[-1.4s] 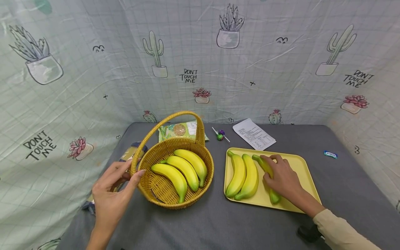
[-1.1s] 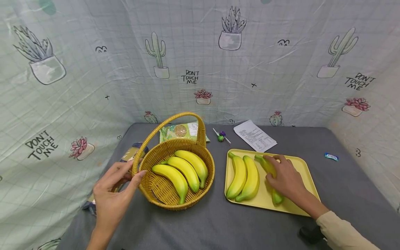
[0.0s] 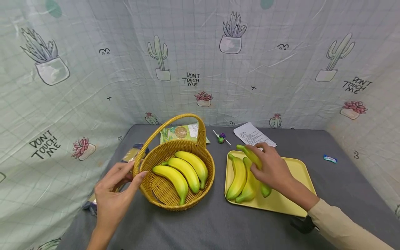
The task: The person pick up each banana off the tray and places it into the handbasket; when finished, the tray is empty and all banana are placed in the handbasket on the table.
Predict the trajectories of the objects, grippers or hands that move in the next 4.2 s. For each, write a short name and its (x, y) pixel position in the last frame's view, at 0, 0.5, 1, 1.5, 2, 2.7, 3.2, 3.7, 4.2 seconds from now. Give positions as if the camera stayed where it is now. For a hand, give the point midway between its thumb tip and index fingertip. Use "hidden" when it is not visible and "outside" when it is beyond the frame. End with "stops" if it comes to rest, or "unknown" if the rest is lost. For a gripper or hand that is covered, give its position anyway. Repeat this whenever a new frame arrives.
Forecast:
yellow banana: (258, 166) (245, 164) (233, 161) (214, 163) (195, 163) (190, 162) (189, 165) (194, 167) (194, 167)
right hand: (249, 155) (235, 153) (222, 151) (203, 155) (185, 153) (181, 152) (180, 154) (190, 155) (217, 152)

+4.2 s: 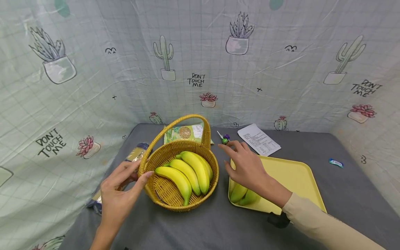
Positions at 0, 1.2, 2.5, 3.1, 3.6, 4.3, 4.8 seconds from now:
yellow banana: (251, 197) (255, 184) (274, 182) (273, 176) (268, 170) (252, 164) (238, 166)
right hand: (221, 154) (250, 171) (269, 171) (268, 165) (261, 160) (243, 153) (227, 155)

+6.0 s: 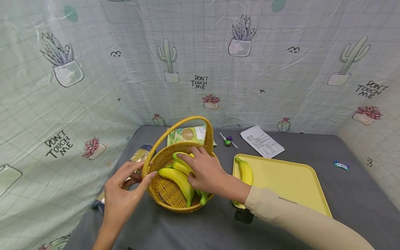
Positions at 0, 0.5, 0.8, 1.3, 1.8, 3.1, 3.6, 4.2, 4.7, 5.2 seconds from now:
yellow banana: (193, 174) (176, 179) (169, 187) (173, 188) stops
yellow banana: (246, 175) (246, 175) (246, 175) (246, 175) (246, 175) (243, 180) (248, 180) (256, 177) (264, 176) (267, 175)
right hand: (182, 164) (165, 172) (158, 174) (178, 169) (206, 162) (238, 166) (246, 170) (253, 173) (259, 172) (263, 170)

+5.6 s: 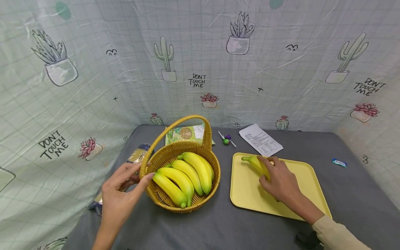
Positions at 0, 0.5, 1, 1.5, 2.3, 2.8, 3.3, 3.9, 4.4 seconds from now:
yellow banana: (264, 171) (261, 168) (257, 165) (250, 165) (228, 162) (207, 159) (192, 161) (182, 165) (184, 170)
right hand: (261, 166) (258, 164) (253, 162) (244, 161) (221, 158) (201, 157) (186, 158) (176, 162) (179, 166)

